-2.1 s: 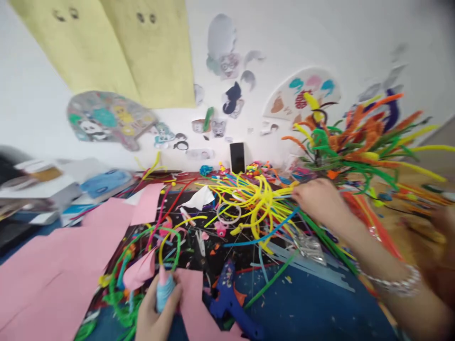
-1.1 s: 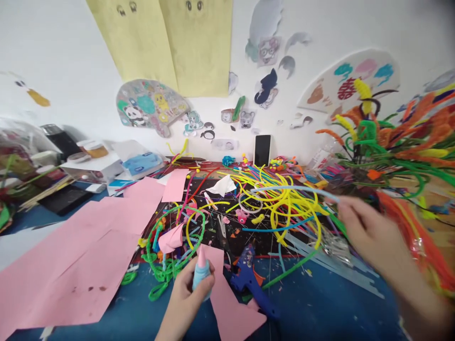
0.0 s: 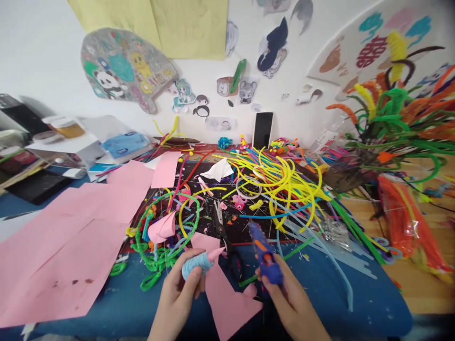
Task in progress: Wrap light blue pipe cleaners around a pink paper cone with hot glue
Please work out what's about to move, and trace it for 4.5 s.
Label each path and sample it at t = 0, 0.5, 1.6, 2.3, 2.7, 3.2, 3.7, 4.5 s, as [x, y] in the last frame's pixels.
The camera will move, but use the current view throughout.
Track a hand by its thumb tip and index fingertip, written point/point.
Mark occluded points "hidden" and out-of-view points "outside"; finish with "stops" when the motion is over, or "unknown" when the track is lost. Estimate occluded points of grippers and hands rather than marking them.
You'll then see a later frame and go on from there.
pink paper cone wrapped in light blue: [201, 263] [201, 275] [202, 285] [202, 288] [204, 286] [209, 271] [210, 265] hidden
blue hot glue gun: [264, 254] [270, 282] [262, 293] [263, 292] [264, 290] [267, 286] [270, 285] [273, 286]
left hand: [198, 263]/[202, 254] [196, 253]/[201, 271] [200, 260]/[202, 281] [200, 262]/[203, 283] [198, 259]/[206, 277] [202, 247]/[210, 264] [201, 252]/[206, 258] unknown
right hand: [264, 272]/[256, 256] [253, 289]/[259, 290] [250, 287]/[257, 303] [252, 286]/[258, 304] [252, 281]/[262, 301] [254, 279]/[255, 293] [258, 279]/[261, 295] [260, 277]/[259, 292]

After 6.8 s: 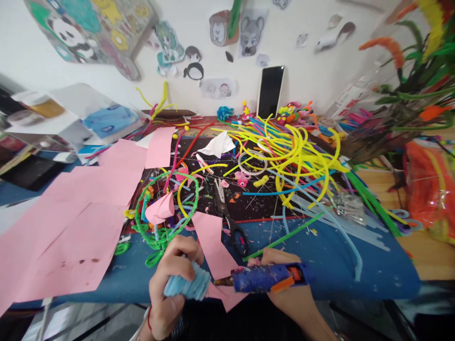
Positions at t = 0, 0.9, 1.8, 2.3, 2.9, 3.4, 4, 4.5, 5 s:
pink paper cone wrapped in light blue: [195, 283] [128, 235] [229, 221] [239, 249] [239, 267] [239, 248] [235, 233] stops
light blue pipe cleaner: [341, 231] [341, 231] [328, 206] [270, 250] [257, 267] [250, 249] [249, 236] [249, 236] [246, 239]
blue hot glue gun: [268, 278] [271, 228] [239, 211] stops
left hand: [182, 289]/[192, 280] [122, 236]/[132, 230] [217, 223]/[222, 230] [232, 224]/[229, 246] [233, 231]/[214, 260] [231, 222]/[229, 242] [243, 243]/[234, 236] [251, 242]/[239, 233] [242, 246]/[235, 237]
right hand: [249, 257]/[258, 282] [262, 238]/[265, 224] [305, 163]/[299, 166] [297, 255]/[286, 255] [277, 283]/[271, 274] [262, 259]/[264, 258] [257, 236]/[259, 239] [259, 238]/[259, 239] [258, 242]/[252, 240]

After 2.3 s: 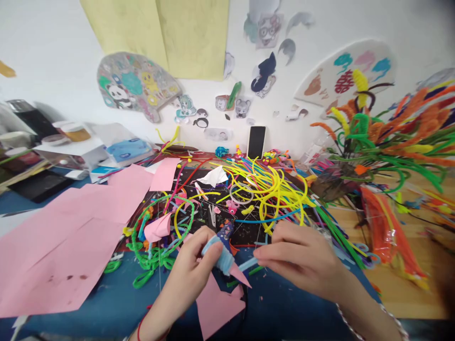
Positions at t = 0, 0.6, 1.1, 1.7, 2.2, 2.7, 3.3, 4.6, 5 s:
pink paper cone wrapped in light blue: [224, 259] [223, 275] [224, 260] [222, 249] [224, 248] [222, 249] [215, 245] [224, 251] [226, 256]
light blue pipe cleaner: [249, 264] [238, 280] [233, 266] [234, 255] [234, 255] [231, 257] [262, 229] [238, 260] [239, 265]
left hand: [220, 237]/[217, 257] [221, 244]/[204, 268] [220, 237]/[217, 257] [228, 257]/[221, 253] [234, 256]/[226, 251] [227, 261]/[222, 254] [221, 255]/[214, 253] [229, 263]/[227, 251] [232, 271]/[229, 249]
right hand: [261, 257]/[254, 258] [246, 273]/[245, 276] [239, 261]/[242, 268] [238, 248]/[241, 254] [239, 249]/[241, 255] [238, 252]/[235, 255] [241, 276]/[242, 258] [239, 284]/[237, 262] [242, 290]/[240, 268]

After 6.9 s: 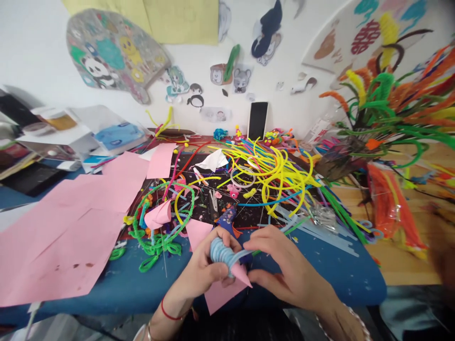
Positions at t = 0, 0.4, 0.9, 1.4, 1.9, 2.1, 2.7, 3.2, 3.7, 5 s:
pink paper cone wrapped in light blue: [227, 259] [216, 252] [207, 243] [206, 251] [210, 259] [212, 265] [214, 301] [220, 305] [221, 295] [225, 290]
light blue pipe cleaner: [242, 255] [228, 250] [226, 249] [223, 253] [225, 264] [227, 270] [237, 303] [243, 309] [253, 274] [241, 291]
left hand: [227, 268]/[228, 249] [212, 259]/[218, 244] [211, 244]/[205, 237] [215, 247]/[198, 247] [220, 256]/[209, 259] [221, 264]/[212, 267] [222, 319]/[211, 327] [229, 324]/[220, 323] [227, 309]/[213, 288] [234, 304]/[216, 288]
right hand: [249, 278]/[244, 253] [244, 256]/[232, 250] [240, 258]/[227, 250] [237, 263]/[226, 256] [245, 277]/[228, 261] [244, 282]/[231, 273] [243, 306]/[233, 294] [240, 316]/[246, 314] [236, 285]/[240, 288] [241, 280]/[240, 286]

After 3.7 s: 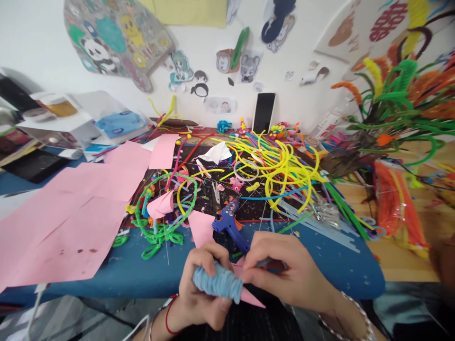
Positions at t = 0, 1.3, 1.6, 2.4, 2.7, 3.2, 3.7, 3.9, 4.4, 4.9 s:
pink paper cone wrapped in light blue: [224, 283] [228, 279] [223, 273] [226, 255] [222, 252] [213, 259] [228, 274] [228, 280] [230, 286] [235, 288]
light blue pipe cleaner: [257, 264] [244, 280] [237, 273] [253, 254] [253, 252] [242, 269] [252, 279] [252, 288] [254, 294] [260, 295]
left hand: [230, 297]/[216, 276] [237, 292]/[219, 276] [230, 284]/[216, 270] [233, 258]/[223, 253] [234, 254]/[218, 251] [213, 264]/[216, 251] [224, 276]/[225, 268] [225, 285]/[226, 272] [228, 295]/[229, 279] [235, 299]/[233, 282]
right hand: [240, 274]/[244, 277] [245, 270]/[244, 275] [244, 266]/[239, 271] [244, 255]/[236, 254] [238, 255]/[231, 252] [223, 270]/[218, 263] [232, 283]/[234, 268] [234, 286]/[236, 280] [233, 291]/[236, 289] [235, 294]/[239, 293]

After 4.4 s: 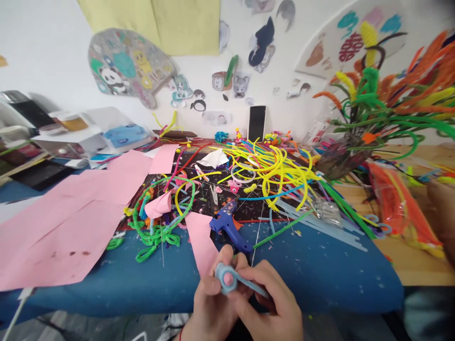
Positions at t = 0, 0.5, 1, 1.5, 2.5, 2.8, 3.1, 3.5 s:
pink paper cone wrapped in light blue: [226, 277] [231, 278] [230, 274] [210, 261] [161, 268] [168, 274] [155, 283] [99, 220]
light blue pipe cleaner: [252, 285] [257, 285] [258, 275] [248, 258] [224, 275] [198, 264] [210, 286] [154, 194]
blue hot glue gun: [225, 224] [225, 224] [225, 224] [225, 224] [275, 233] [259, 279] [268, 270] [290, 208]
bright blue pipe cleaner: [270, 197] [270, 197] [270, 197] [270, 197] [270, 197] [270, 197] [236, 269] [207, 190]
left hand: [223, 283]/[225, 271] [231, 288]/[229, 273] [230, 280]/[229, 264] [207, 260]/[212, 258] [155, 269]/[169, 256] [161, 280]/[173, 264] [148, 291]/[164, 274] [86, 215]/[91, 219]
right hand: [230, 284]/[233, 281] [232, 286]/[236, 286] [234, 279]/[238, 274] [267, 261]/[258, 245] [269, 241]/[250, 241] [237, 278]/[242, 285] [244, 262]/[248, 277] [267, 204]/[269, 214]

